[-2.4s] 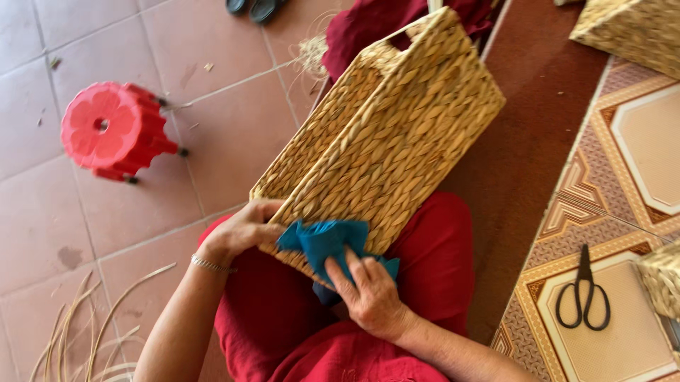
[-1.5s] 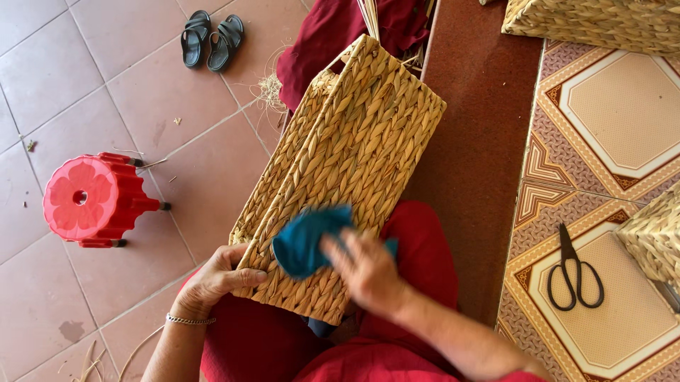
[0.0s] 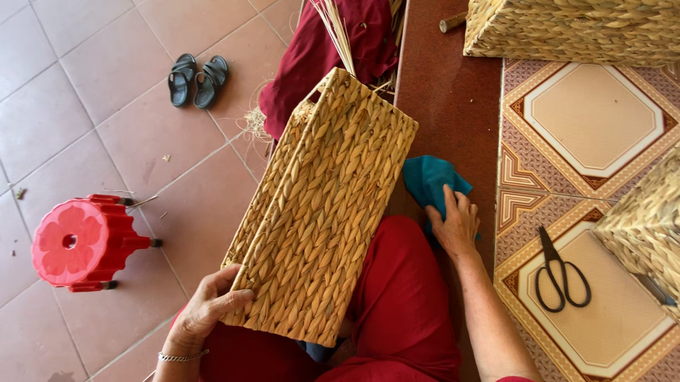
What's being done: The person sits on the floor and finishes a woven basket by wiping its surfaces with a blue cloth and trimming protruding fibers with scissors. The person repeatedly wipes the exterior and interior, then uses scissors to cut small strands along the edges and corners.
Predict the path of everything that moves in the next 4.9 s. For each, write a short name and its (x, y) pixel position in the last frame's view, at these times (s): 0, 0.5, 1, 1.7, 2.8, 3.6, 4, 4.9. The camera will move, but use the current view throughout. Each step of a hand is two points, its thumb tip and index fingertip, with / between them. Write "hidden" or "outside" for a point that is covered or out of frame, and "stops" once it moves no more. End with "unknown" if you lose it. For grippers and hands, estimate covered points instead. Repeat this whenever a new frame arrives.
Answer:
rectangular woven basket: (319, 207) (319, 207) (320, 187) (303, 187) stops
black scissors: (558, 272) (554, 269) (537, 259) (307, 268) (304, 277) (293, 264) (300, 260) (293, 277)
left hand: (249, 293)/(259, 273) (240, 305)/(251, 289) (255, 284)/(258, 271) (262, 278)/(268, 265) (261, 280)/(269, 264) (252, 283)/(268, 264) stops
right hand: (428, 204)/(446, 178) (543, 268)/(561, 257) (530, 250)/(548, 243) (313, 294)/(306, 251) (314, 293)/(304, 252) (304, 280)/(294, 242) (312, 281)/(300, 243) (310, 298)/(293, 258)

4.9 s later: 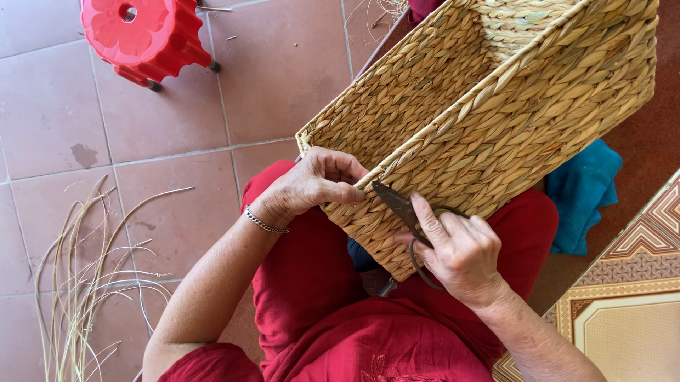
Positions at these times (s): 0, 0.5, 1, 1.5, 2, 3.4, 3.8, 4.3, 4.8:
rectangular woven basket: (476, 119) (474, 120) (477, 118) (478, 131) (491, 135) stops
black scissors: (416, 223) (429, 215) (413, 213) (480, 206) (467, 205) (459, 212) (464, 193) (456, 195) (548, 187)
left hand: (357, 196)/(370, 186) (358, 196)/(370, 187) (354, 199)/(369, 187) (372, 196)/(381, 186) (403, 177)/(409, 164) (399, 176)/(403, 169) (398, 179)/(407, 166) (395, 178)/(403, 168) (416, 162)/(421, 149)
right hand: (402, 243)/(415, 197) (411, 233)/(422, 190) (397, 231)/(411, 186) (452, 214)/(492, 172) (453, 222)/(474, 180) (441, 227)/(462, 180) (442, 209)/(462, 169) (438, 210)/(457, 170) (518, 188)/(566, 150)

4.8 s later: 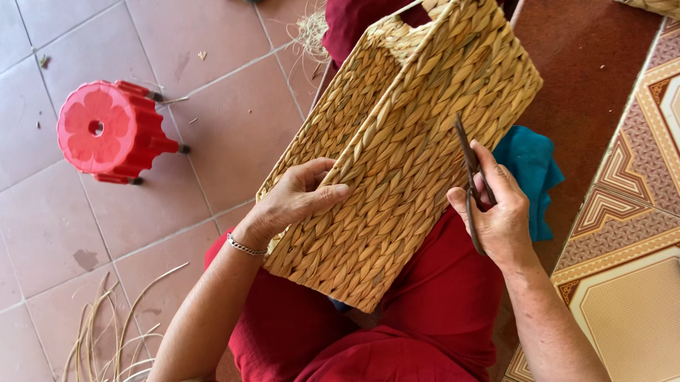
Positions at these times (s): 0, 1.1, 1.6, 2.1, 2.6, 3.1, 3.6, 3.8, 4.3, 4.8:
rectangular woven basket: (398, 151) (404, 155) (405, 154) (402, 155) (401, 155) (398, 158) (417, 159) (420, 155) stops
black scissors: (471, 183) (452, 168) (463, 170) (450, 162) (457, 164) (514, 141) (512, 74) (494, 61) (482, 72) (492, 64)
left hand: (343, 193)/(349, 179) (402, 130)/(400, 116) (399, 133)/(400, 112) (391, 136)/(396, 116) (389, 135)/(394, 116) (419, 77)/(397, 70) outside/(489, 5) outside outside/(477, 3) outside/(473, 3)
right hand: (445, 191)/(474, 146) (438, 186)/(450, 146) (446, 190)/(466, 142) (437, 180)/(449, 138) (443, 179)/(469, 135) (494, 150)/(534, 110) (488, 93)/(530, 36) (475, 88)/(510, 30) (471, 87)/(495, 43) (474, 87)/(510, 31)

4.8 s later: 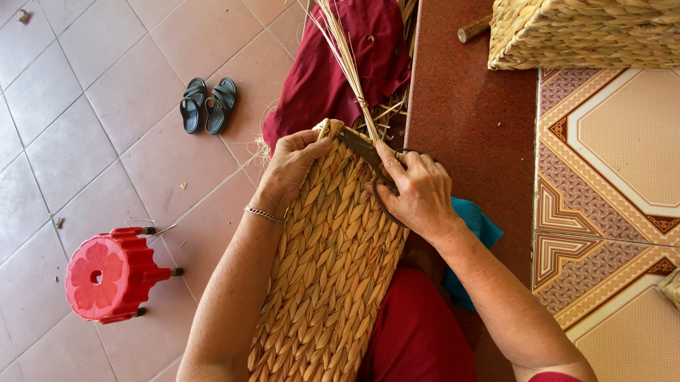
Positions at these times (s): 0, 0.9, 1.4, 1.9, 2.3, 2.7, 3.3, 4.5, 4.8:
rectangular woven basket: (329, 261) (329, 260) (329, 259) (331, 259) (327, 258) (333, 263) (318, 276) (305, 241) (296, 248)
blue cloth: (474, 236) (474, 236) (474, 236) (474, 236) (474, 236) (474, 236) (474, 236) (258, 365) (334, 145)
black scissors: (379, 167) (378, 166) (370, 171) (378, 165) (391, 181) (487, 201) (557, 237) (546, 250) (546, 250)
left hand: (333, 134)/(340, 132) (332, 135)/(339, 135) (332, 138)/(339, 135) (330, 139)/(338, 134) (330, 135)/(333, 141) (334, 120)/(321, 139) (286, 193)/(294, 204) (195, 329)/(208, 330) (192, 322)/(207, 342)
right hand: (374, 186)/(381, 141) (369, 185)/(376, 141) (364, 186)/(373, 146) (365, 186)/(378, 137) (376, 204)/(396, 158) (462, 211)/(493, 180) (542, 242)/(567, 219) (278, 375)/(250, 373) (333, 156)/(332, 131)

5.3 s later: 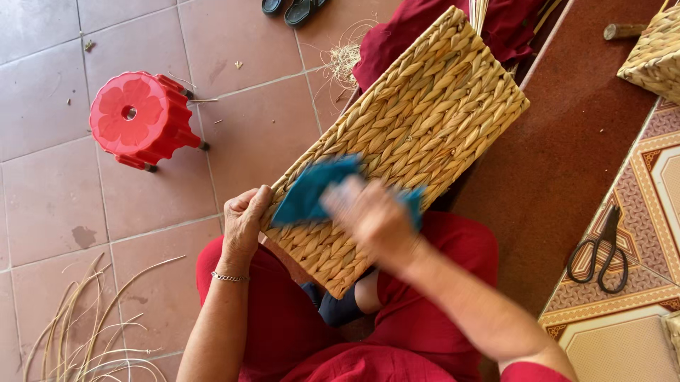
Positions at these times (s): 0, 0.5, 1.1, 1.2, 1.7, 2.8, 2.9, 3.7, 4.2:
rectangular woven basket: (391, 152) (388, 151) (387, 155) (383, 152) (372, 153) (393, 159) (394, 161) (385, 162) (377, 163)
blue cloth: (329, 193) (319, 205) (466, 95) (353, 199) (519, 76) (314, 241) (312, 230) (327, 261) (402, 180)
left hand: (266, 183)/(273, 202) (253, 172)/(262, 199) (253, 174)/(262, 197) (244, 172)/(260, 183) (235, 173)/(247, 190) (260, 203)/(261, 191) (268, 207)/(264, 194) (253, 191)/(273, 202) (239, 183)/(269, 190)
right hand: (344, 200)/(334, 187) (335, 226)/(323, 202) (452, 123)/(465, 96) (365, 216)/(356, 194) (490, 95)/(514, 64) (323, 247)/(302, 227) (330, 232)/(305, 218) (352, 263)/(327, 248) (406, 202)/(404, 177)

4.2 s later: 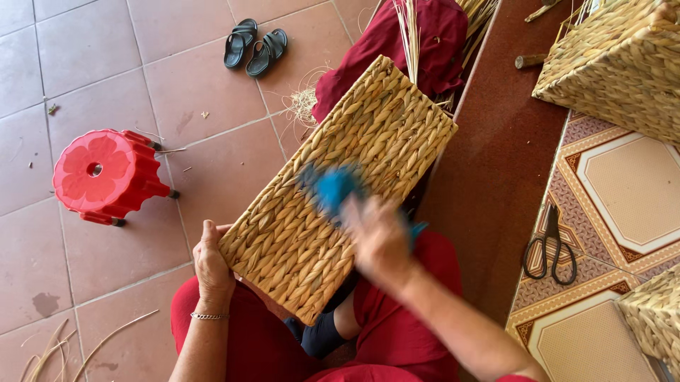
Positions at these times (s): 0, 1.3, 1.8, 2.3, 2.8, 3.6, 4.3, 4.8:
rectangular woven basket: (338, 189) (329, 187) (327, 193) (322, 191) (331, 193) (423, 141) (466, 167) (453, 164)
blue cloth: (345, 196) (455, 169) (334, 231) (406, 147) (359, 199) (491, 231) (381, 255) (464, 213)
left hand: (209, 221)/(239, 225) (266, 234)/(247, 237) (298, 294)/(283, 297) (270, 268)/(260, 258) (258, 260)/(249, 235) (317, 199)/(300, 142) (352, 219)/(328, 167) (342, 222)/(313, 172)
right hand: (364, 219)/(358, 197) (451, 191)/(467, 164) (350, 243)/(331, 225) (406, 158)/(396, 133) (373, 210)/(357, 187) (505, 231)/(515, 208) (403, 276)/(385, 251) (449, 231)/(454, 235)

